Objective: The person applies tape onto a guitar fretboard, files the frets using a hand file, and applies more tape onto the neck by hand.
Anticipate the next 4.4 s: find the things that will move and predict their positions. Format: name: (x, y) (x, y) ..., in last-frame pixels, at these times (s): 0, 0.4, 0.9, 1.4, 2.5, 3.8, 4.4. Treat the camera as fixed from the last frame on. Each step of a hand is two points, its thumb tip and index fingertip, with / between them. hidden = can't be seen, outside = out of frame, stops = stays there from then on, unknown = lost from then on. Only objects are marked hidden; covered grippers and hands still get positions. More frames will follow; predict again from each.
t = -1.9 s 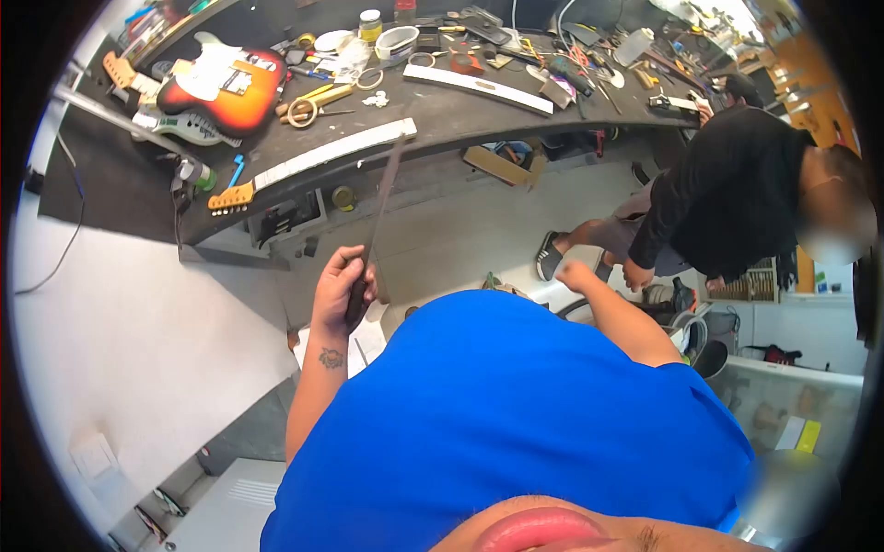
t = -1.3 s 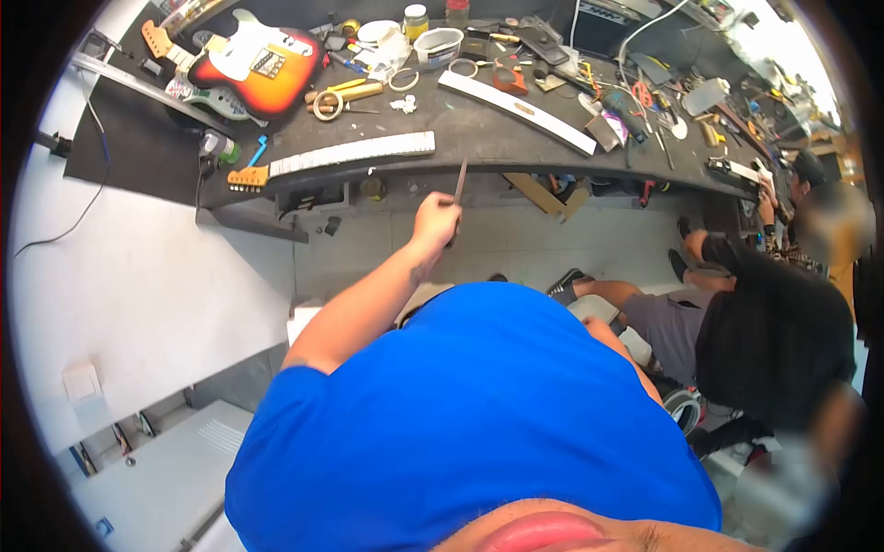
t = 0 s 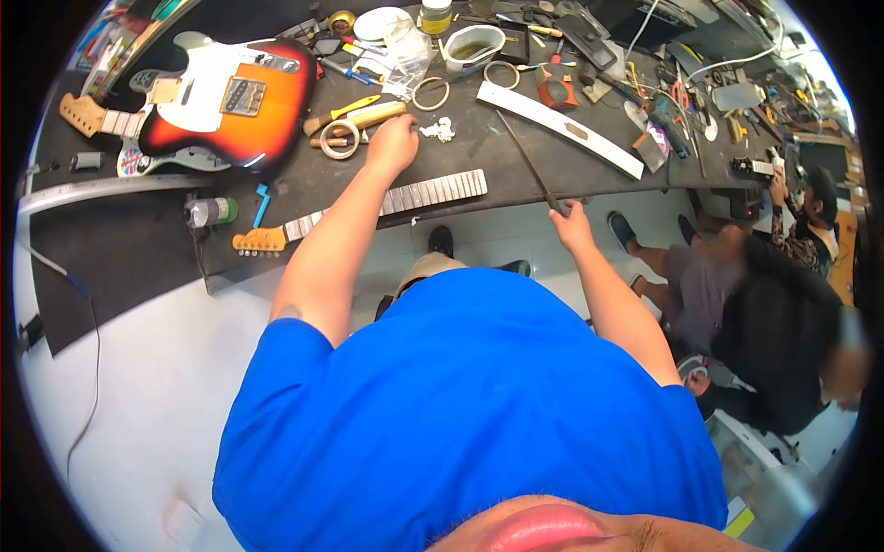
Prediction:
thin masking tape roll: (431, 94) (437, 95) (390, 149) (352, 179) (336, 171) (339, 180) (354, 180)
left hand: (409, 132)/(410, 122) (426, 105)/(426, 101) (393, 163)/(390, 157) (351, 199)/(349, 191) (333, 191)/(334, 183) (338, 200)/(338, 191) (350, 197)/(351, 189)
right hand: (553, 211)/(567, 203) (577, 288)/(582, 288) (513, 246)/(517, 239) (457, 196)/(457, 186) (475, 134)/(486, 127) (461, 164)/(462, 158) (546, 182)/(544, 194)

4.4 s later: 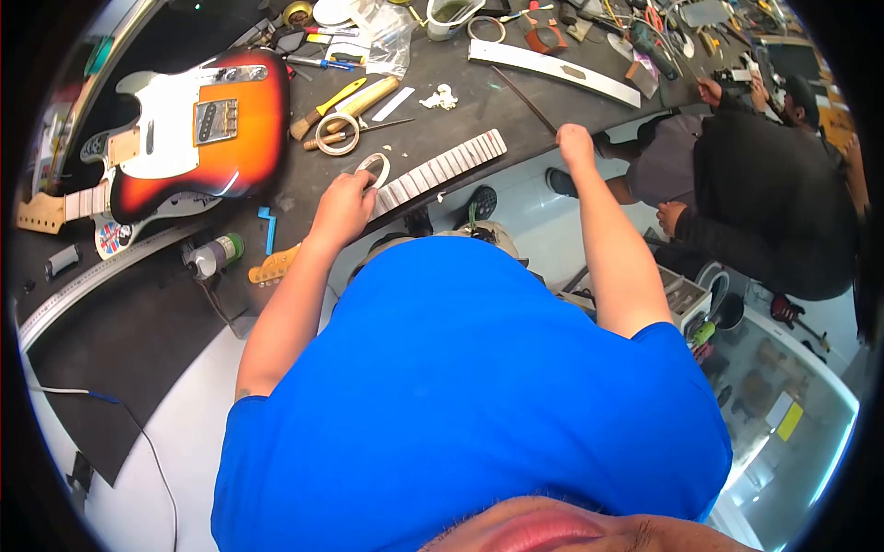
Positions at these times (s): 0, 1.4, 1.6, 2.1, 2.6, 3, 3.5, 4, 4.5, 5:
thin masking tape roll: (372, 172) (436, 114) (441, 114) (462, 104) (482, 124) (454, 127) (467, 99) (469, 111) (436, 89) (435, 91)
strip of masking tape: hidden hidden hidden hidden hidden (494, 152) (510, 136) (509, 146) (509, 154) (491, 143)
left hand: (373, 191)/(371, 183) (450, 145)/(455, 127) (454, 143)/(461, 124) (476, 123)/(472, 114) (495, 142)/(490, 134) (472, 139)/(469, 138) (482, 128)/(480, 125) (487, 122)/(489, 123) (468, 119)/(466, 105) (482, 137)/(479, 140)
right hand: (559, 129)/(558, 140) (469, 141)/(478, 135) (477, 137)/(488, 129) (529, 113)/(535, 107) (526, 139)/(534, 141) (507, 163)/(503, 165) (532, 145)/(541, 133) (495, 128)/(503, 122) (513, 135)/(500, 129) (494, 151)/(496, 148)

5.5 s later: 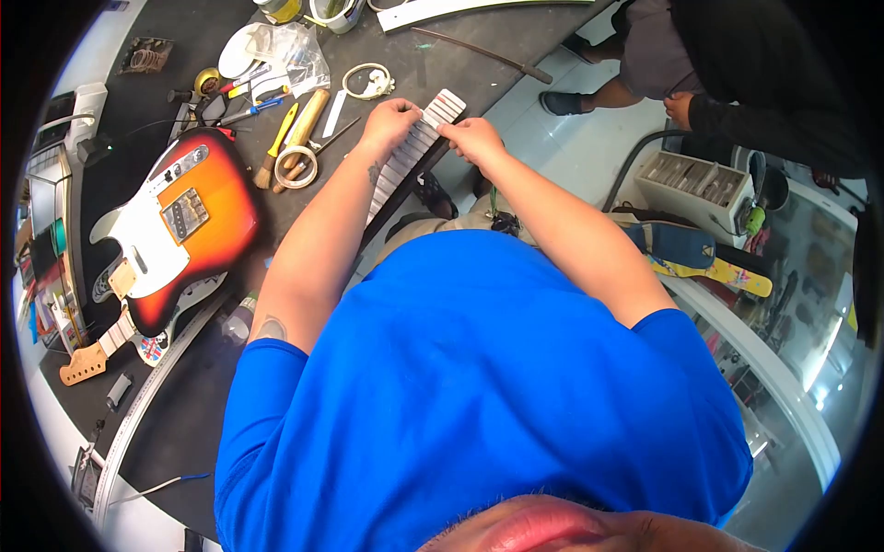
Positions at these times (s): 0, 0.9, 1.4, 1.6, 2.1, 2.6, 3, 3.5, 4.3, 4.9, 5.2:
left hand: (419, 114)/(419, 117) (416, 114)/(415, 117) (418, 114)/(415, 117) (416, 115)/(414, 117) (417, 114)/(413, 117) (418, 111)/(409, 116) (423, 113)/(417, 113) (437, 129)/(422, 116) (444, 137)/(423, 119) (439, 121)/(414, 102) (442, 119)/(410, 103)
right hand: (440, 133)/(448, 140) (439, 134)/(442, 141) (441, 133)/(444, 139) (440, 133)/(445, 140) (441, 134)/(441, 137) (441, 135)/(442, 136) (438, 134)/(437, 138) (451, 133)/(480, 146) (580, 173)/(588, 179) (560, 104)/(562, 99) (511, 75)/(509, 57)

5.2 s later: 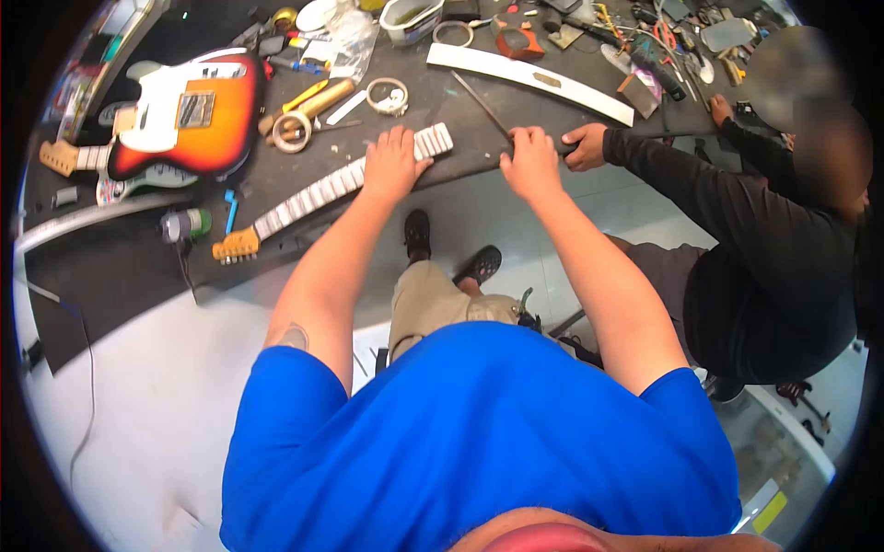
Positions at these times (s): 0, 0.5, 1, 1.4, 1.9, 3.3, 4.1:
long metal hand file: (490, 115) (490, 138) (489, 183) (495, 182) (496, 182) (392, 193) (412, 216)
left hand: (426, 162)/(407, 133) (428, 162)/(408, 135) (428, 162)/(408, 137) (428, 158)/(407, 136) (428, 158)/(408, 137) (385, 202)/(377, 175) (441, 252)/(423, 232)
right hand: (505, 153)/(513, 136) (497, 168)/(506, 154) (487, 202)/(489, 195) (498, 220)/(504, 197) (494, 226)/(501, 200) (420, 223)/(414, 190) (432, 170)/(431, 143)

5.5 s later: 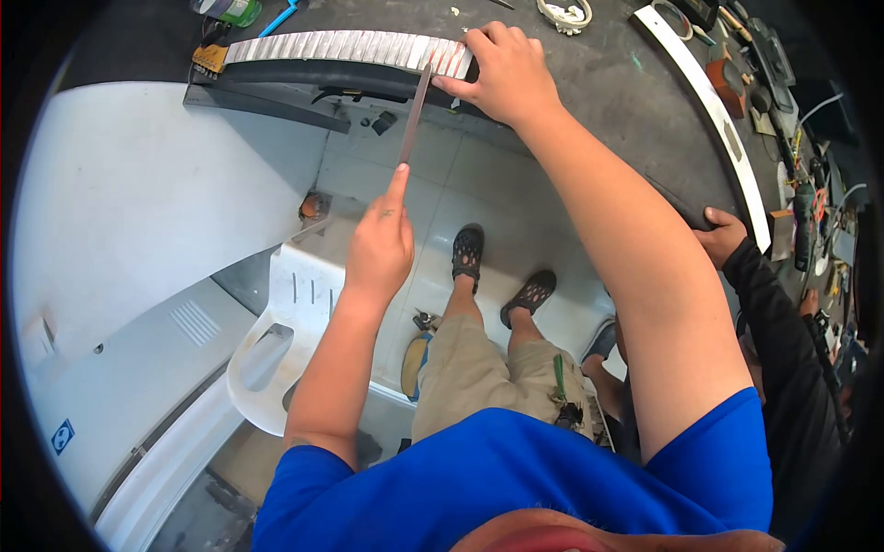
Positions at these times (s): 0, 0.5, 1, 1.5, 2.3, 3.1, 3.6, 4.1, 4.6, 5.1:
long metal hand file: (406, 152) (407, 135) (401, 133) (424, 68) (427, 64) (426, 66) (430, 49) (414, 88) (398, 148) (410, 100)
left hand: (400, 213)/(402, 166) (404, 173)/(407, 133) (395, 181)/(402, 139) (403, 116)/(415, 70) (412, 112)/(420, 67) (413, 120)/(418, 79) (414, 96)/(420, 61) (401, 142)/(406, 101) (389, 182)/(394, 139) (397, 148)/(402, 106)

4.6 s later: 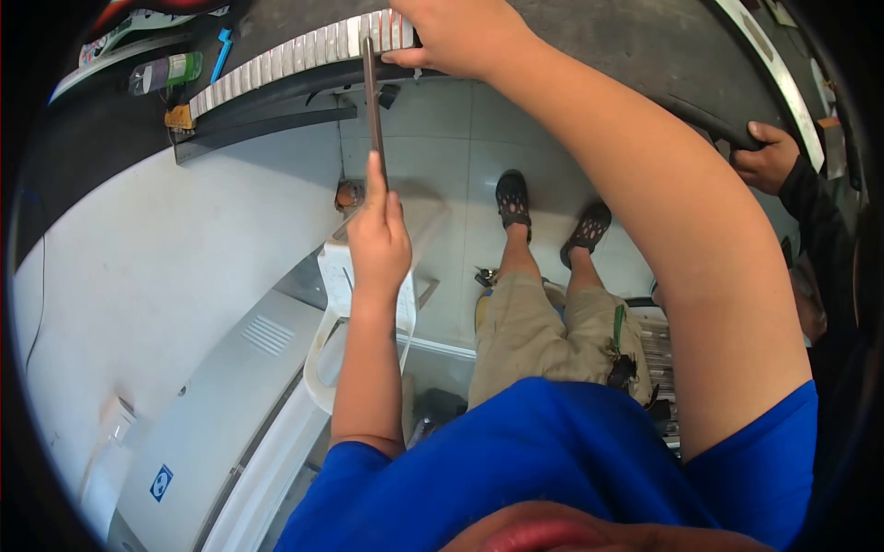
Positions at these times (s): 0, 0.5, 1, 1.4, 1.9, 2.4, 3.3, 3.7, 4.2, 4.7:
long metal hand file: (377, 141) (368, 88) (366, 30) (365, 28) (369, 41) (370, 113) (385, 189) (362, 161) (346, 43) (352, 30)
left hand: (381, 177)/(368, 133) (374, 142)/(362, 98) (370, 85)/(360, 40) (372, 79)/(362, 38) (370, 88)/(360, 44) (379, 167)/(364, 126) (389, 246)/(377, 207) (369, 214)/(353, 176) (361, 95)/(344, 53) (370, 86)/(352, 38)
right hand: (402, 58)/(411, 13) (396, 60)/(404, 13) (398, 57)/(408, 11) (398, 56)/(407, 9) (392, 58)/(401, 11) (390, 61)/(396, 14) (392, 54)/(401, 7) (388, 53)/(395, 2) (385, 53)/(396, 9) (390, 55)/(402, 10)

